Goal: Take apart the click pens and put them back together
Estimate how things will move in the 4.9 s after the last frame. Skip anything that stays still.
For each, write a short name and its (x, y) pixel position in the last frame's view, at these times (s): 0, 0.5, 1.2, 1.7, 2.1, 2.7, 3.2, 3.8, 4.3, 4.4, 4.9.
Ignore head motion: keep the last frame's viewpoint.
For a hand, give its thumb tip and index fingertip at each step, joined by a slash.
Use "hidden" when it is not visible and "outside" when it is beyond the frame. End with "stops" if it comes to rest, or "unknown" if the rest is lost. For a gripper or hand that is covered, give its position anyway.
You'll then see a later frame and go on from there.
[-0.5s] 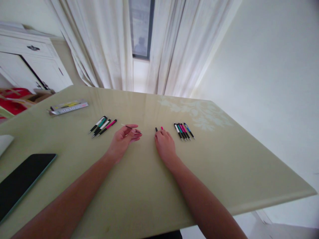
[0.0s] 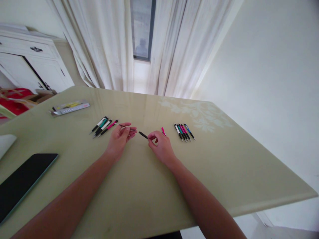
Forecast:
pink click pen barrel: (163, 131) (163, 131) (164, 133) (156, 132) (153, 133) (149, 137) stops
black pen grip section: (144, 135) (143, 135) (137, 140) (130, 137) (132, 138) (139, 139) (139, 136) (137, 135) (142, 135) stops
thin ink refill: (125, 127) (127, 127) (139, 127) (139, 132) (142, 135) hidden hidden hidden hidden hidden hidden
left hand: (131, 127)/(131, 125) (132, 127)/(132, 125) (139, 130)/(138, 125) (140, 133)/(140, 134) (142, 136)/(142, 136) (141, 134)/(140, 133) (139, 132)/(139, 136) (142, 138)/(140, 134) (141, 134)/(139, 134) stops
right hand: (150, 140)/(148, 139) (150, 141)/(147, 140) (160, 133)/(163, 129) (157, 132)/(154, 130) (154, 134)/(150, 132) (151, 137)/(147, 136) (151, 136)/(149, 134) (151, 137)/(149, 135) (152, 135)/(149, 137) (151, 136)/(149, 137) (151, 136)/(148, 139)

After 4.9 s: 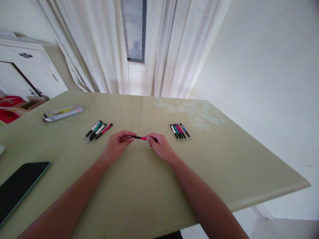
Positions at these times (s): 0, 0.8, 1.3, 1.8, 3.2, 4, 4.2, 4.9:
pink click pen barrel: (145, 138) (144, 139) (143, 139) (144, 138) (182, 118) (182, 126) (181, 129) (181, 129)
black pen grip section: (137, 137) (136, 138) (136, 138) (137, 138) hidden hidden (184, 135) (184, 135)
pink click pen barrel: (107, 128) (107, 128) (107, 128) (107, 128) (109, 127) (142, 138) (144, 141) (146, 141)
black pen grip section: (99, 135) (99, 135) (99, 135) (99, 135) hidden (132, 139) (134, 141) (137, 142)
left hand: (136, 138)/(135, 135) (136, 138)/(135, 135) (133, 134)/(134, 136) (134, 136)/(134, 139) (111, 134)/(109, 129) (134, 139)/(138, 139) (138, 142)/(141, 140) (137, 139)/(138, 139)
right hand: (147, 137)/(144, 142) (146, 138)/(144, 142) (147, 137)/(144, 141) (147, 136)/(144, 139) (180, 123)/(181, 129) (165, 127)/(164, 127) (146, 143)/(144, 145) (147, 142)/(145, 142)

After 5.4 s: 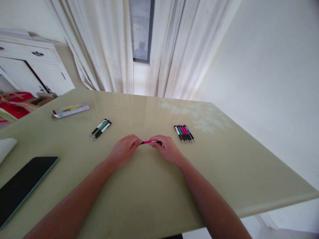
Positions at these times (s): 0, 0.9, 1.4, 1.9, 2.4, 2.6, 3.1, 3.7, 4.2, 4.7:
pink click pen barrel: (151, 141) (149, 143) (150, 141) (157, 138) (163, 131) (163, 135) stops
black pen grip section: (142, 143) (142, 142) (142, 141) (136, 140) (135, 140) (136, 140) (139, 143) (131, 138) (137, 141) (139, 143)
thin ink refill: hidden hidden hidden (142, 139) (142, 138) (143, 138) (146, 142) (152, 135) (147, 135) (146, 136)
left hand: (143, 142)/(142, 145) (144, 143)/(141, 147) (144, 143)/(145, 143) (139, 141)/(140, 141) (140, 140)/(140, 140) (140, 140)/(141, 141) (144, 143)/(145, 144) (137, 136)/(137, 138) (141, 141)/(143, 140) (146, 144)/(146, 143)
right hand: (151, 143)/(148, 143) (149, 144)/(147, 144) (151, 142)/(149, 142) (155, 139)/(153, 137) (161, 132)/(162, 131) (161, 133)/(162, 133) (158, 134)/(159, 136) (160, 136)/(160, 137) (148, 145)/(146, 143) (146, 144)/(143, 146)

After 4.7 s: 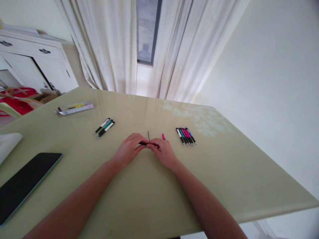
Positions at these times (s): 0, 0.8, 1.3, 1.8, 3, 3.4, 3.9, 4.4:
black pen grip section: (143, 143) (144, 143) (146, 147) (147, 149) (146, 145) (147, 144) (153, 139) (159, 138)
left hand: (148, 145)/(148, 144) (146, 145)/(148, 144) (148, 148)/(150, 149) (150, 150)/(152, 151) (150, 147)/(151, 145) (150, 147)/(149, 144) (151, 147)/(151, 144) (150, 148)/(151, 149)
right hand: (148, 145)/(145, 146) (154, 142)/(154, 144) (154, 142)/(156, 142) (153, 141)/(155, 142) (159, 135)/(160, 140) (153, 140)/(153, 142) (154, 140)/(154, 140) (157, 139)/(158, 139)

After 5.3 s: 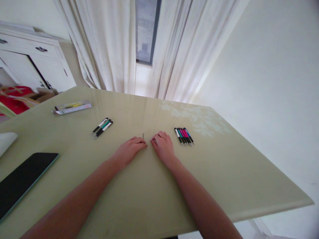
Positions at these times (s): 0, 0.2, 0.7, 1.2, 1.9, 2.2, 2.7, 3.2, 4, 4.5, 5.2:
pink click pen barrel: hidden hidden (161, 135) (161, 135) (161, 135) (161, 135) hidden hidden hidden (162, 137) (155, 138)
black pen grip section: hidden hidden (156, 135) (156, 135) (157, 136) (157, 137) (158, 138) (147, 140) (146, 140) (138, 144) (134, 141)
thin ink refill: (143, 136) (142, 136) (138, 135) (139, 134) (138, 133) (142, 136) (135, 132) (132, 131) (138, 135) (143, 134) (143, 140)
left hand: (141, 148)/(149, 148) (142, 147)/(144, 150) (135, 128)/(134, 127) (135, 128)/(134, 128) (134, 128)/(133, 128) (142, 133)/(141, 134) (141, 133)/(142, 132) (137, 130)/(137, 128) (144, 137)/(146, 136) (144, 136)/(143, 137) (145, 141)/(145, 141)
right hand: (152, 140)/(152, 141) (154, 139)/(154, 140) (149, 142)/(147, 142) (150, 142)/(148, 142) (151, 141)/(149, 141) (149, 141)/(148, 141) (158, 139)/(158, 138) (149, 143)/(150, 141) (148, 142)/(149, 140) (163, 139)/(162, 138) (155, 140)/(153, 138)

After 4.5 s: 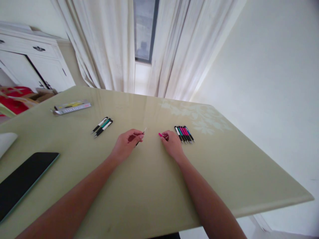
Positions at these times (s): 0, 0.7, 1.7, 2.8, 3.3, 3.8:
pink click pen barrel: (162, 135) (156, 137) (152, 142) (150, 141) (152, 139) (152, 138)
black pen grip section: (138, 142) (134, 140) (136, 140) (140, 141) (144, 137) (144, 137)
left hand: (144, 135)/(143, 135) (145, 139)/(145, 140) (145, 139)/(146, 138) (147, 143)/(147, 141) (142, 134)/(142, 136) (143, 137)/(141, 134)
right hand: (163, 137)/(162, 136) (155, 139)/(153, 137) (153, 143)/(149, 141) (151, 141)/(148, 143) (153, 138)/(151, 141) (153, 138)/(151, 141)

